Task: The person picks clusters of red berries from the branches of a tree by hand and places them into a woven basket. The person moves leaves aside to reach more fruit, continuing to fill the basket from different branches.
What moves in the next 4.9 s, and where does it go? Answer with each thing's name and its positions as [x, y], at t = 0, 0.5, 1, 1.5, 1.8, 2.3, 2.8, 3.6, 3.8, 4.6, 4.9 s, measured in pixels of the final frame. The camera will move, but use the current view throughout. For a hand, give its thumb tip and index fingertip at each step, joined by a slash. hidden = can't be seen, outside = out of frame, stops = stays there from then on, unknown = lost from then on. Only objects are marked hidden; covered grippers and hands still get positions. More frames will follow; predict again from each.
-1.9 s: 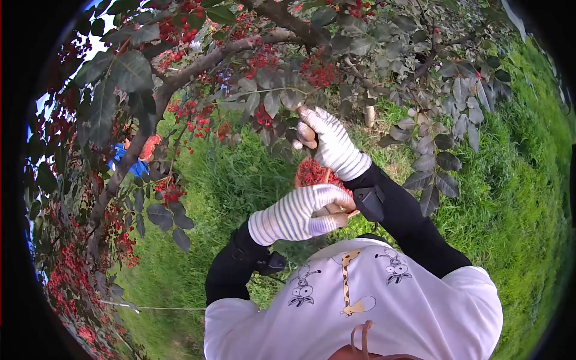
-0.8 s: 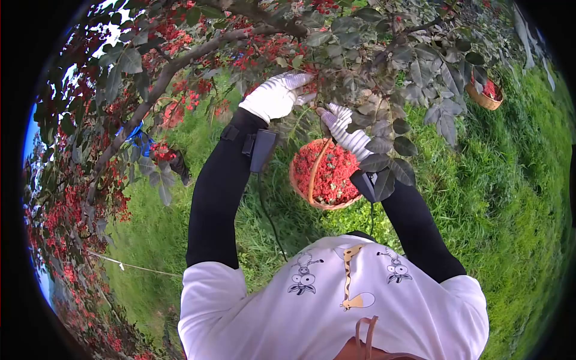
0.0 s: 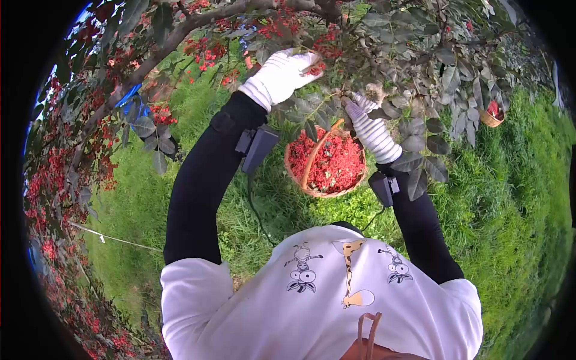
red berry cluster: [316, 68] [304, 88] [296, 120] [336, 71] [313, 88] [325, 52] [328, 59] [320, 92] [318, 101] hidden hidden
leafy branch tip: [328, 99] [325, 92] [341, 126] [338, 124] [338, 120] [340, 121] [348, 127] [325, 118] [331, 114] [271, 49] [271, 49]
left hand: [314, 72]/[315, 65] [314, 96]/[313, 73] [300, 111]/[314, 96] [354, 72]/[355, 68] [317, 79]/[322, 76] [330, 62]/[329, 40] [327, 60]/[327, 48] [320, 60]/[322, 48] [311, 102]/[309, 90] [250, 107]/[253, 99] [248, 79]/[252, 70]
right hand: [345, 102]/[339, 103] [353, 101]/[341, 93] [370, 115]/[370, 101] [362, 115]/[362, 103] [359, 118]/[363, 100] [360, 115]/[365, 103] [372, 117]/[370, 108] [355, 120]/[360, 101] [359, 116]/[359, 101] [391, 131]/[387, 119] [290, 160]/[277, 146]

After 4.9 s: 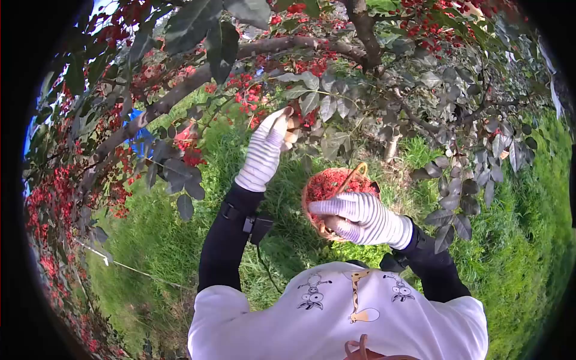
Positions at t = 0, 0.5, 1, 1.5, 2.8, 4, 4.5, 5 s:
red berry cluster: [312, 65] [309, 67] [308, 79] [312, 70] [310, 65] [251, 113] [278, 115] [324, 166]
red berry cluster: [191, 156] [191, 156] [191, 156] [191, 156] [191, 156] [191, 156] [213, 167] [220, 170]
thin leafy twig: [212, 119] [212, 119] [212, 119] [212, 119] [212, 119] [212, 119] [209, 118] [229, 126]
left hand: [289, 126]/[291, 115] [298, 96]/[298, 87] [305, 95]/[302, 96] [313, 99]/[312, 95] [306, 98]/[304, 95] [235, 155]/[235, 142] [187, 123]/[197, 111] [218, 134]/[225, 129]
right hand: [338, 220]/[326, 204] [324, 85]/[303, 47] [319, 79]/[306, 45] [323, 72]/[316, 42] [337, 37]/[337, 45] [248, 92]/[255, 76] [259, 102]/[264, 92] [326, 158]/[322, 142]

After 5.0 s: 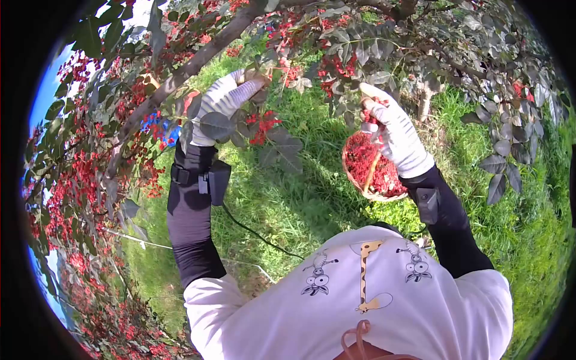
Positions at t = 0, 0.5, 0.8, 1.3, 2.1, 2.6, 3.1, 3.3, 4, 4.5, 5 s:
red berry cluster: [284, 31] [284, 31] [284, 31] [284, 31] [285, 31] [281, 34] [274, 31] [273, 33] [350, 77] [392, 112] [405, 158]
red berry cluster: [262, 125] [292, 126] [294, 126] [299, 129] [272, 129] [258, 120] [235, 115] [224, 113] [224, 113] [225, 110] [248, 113]
thin leafy twig: [265, 81] [283, 80] [285, 78] [291, 77] [277, 73] [274, 73] [245, 73] [245, 73] [245, 73] [245, 73] [255, 76]
left hand: [256, 89]/[262, 85] [285, 89]/[292, 85] [286, 88]/[293, 83] [286, 87]/[298, 85] [269, 49]/[274, 43] [279, 53]/[277, 44] [287, 75]/[287, 66] [352, 161]/[356, 153] [324, 138]/[304, 122] [244, 119]/[222, 113] [250, 127]/[242, 113]
right hand: [376, 106]/[368, 90] [362, 117]/[355, 107] [300, 66]/[296, 50] [316, 47]/[302, 38] [303, 36]/[292, 43] [320, 61]/[298, 55] [285, 38]/[260, 8] [284, 35]/[246, 25] [265, 36]/[248, 33] [390, 113]/[392, 94] [401, 159]/[406, 151]

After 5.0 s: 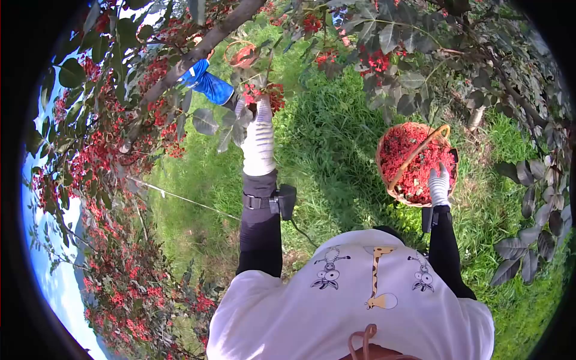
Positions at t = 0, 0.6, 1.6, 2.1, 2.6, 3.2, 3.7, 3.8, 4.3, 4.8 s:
red berry cluster: [265, 95] [291, 111] [323, 132] [382, 118] [420, 159] hidden hidden hidden hidden hidden
red berry cluster: [326, 58] [326, 58] [326, 58] [326, 58] [326, 58] [326, 58] [326, 58] [326, 58] [341, 56] [339, 53]
thin leafy twig: [271, 58] [295, 59] [249, 62] stops
left hand: [266, 110]/[259, 95] [297, 113]/[291, 101] [324, 128]/[328, 124] [384, 122]/[385, 119] [420, 166]/[426, 155] [401, 144]/[397, 127] [354, 72]/[324, 67] [339, 62]/[309, 60] [334, 63]/[337, 57] [320, 52]/[326, 50]
right hand: [433, 169]/[441, 161] [399, 155]/[397, 138] [343, 148]/[347, 125] [443, 146]/[439, 135] [433, 172]/[429, 180] [444, 158]/[439, 153] [476, 228]/[485, 214] [468, 231]/[475, 219] [462, 256]/[466, 247] [458, 256]/[461, 250]

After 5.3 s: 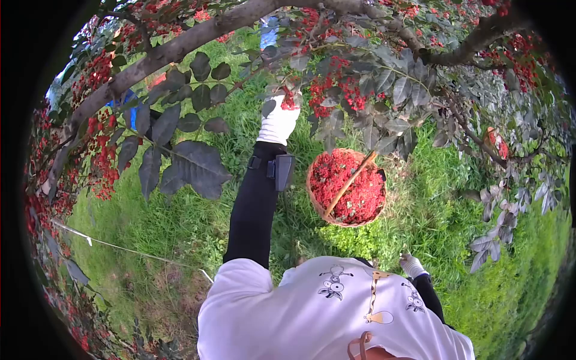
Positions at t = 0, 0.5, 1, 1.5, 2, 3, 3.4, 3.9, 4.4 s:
red berry cluster: [289, 98] [302, 96] [314, 132] [330, 112] [347, 93] [317, 127] [351, 107] [361, 99] [355, 75]
left hand: [293, 98]/[287, 92] [309, 95]/[306, 82] [309, 118]/[310, 110] [381, 107]/[357, 85] [359, 95]/[352, 92] [315, 123]/[317, 112] [361, 87]/[361, 84] [353, 105]/[364, 86] [352, 79]/[348, 76]
right hand: [400, 263]/[402, 257] [403, 268]/[404, 261] [393, 239]/[391, 228] [371, 118]/[368, 109] [361, 119]/[362, 109] [409, 137]/[409, 128] [413, 135]/[412, 126] [413, 142]/[412, 126] [402, 136]/[399, 125]

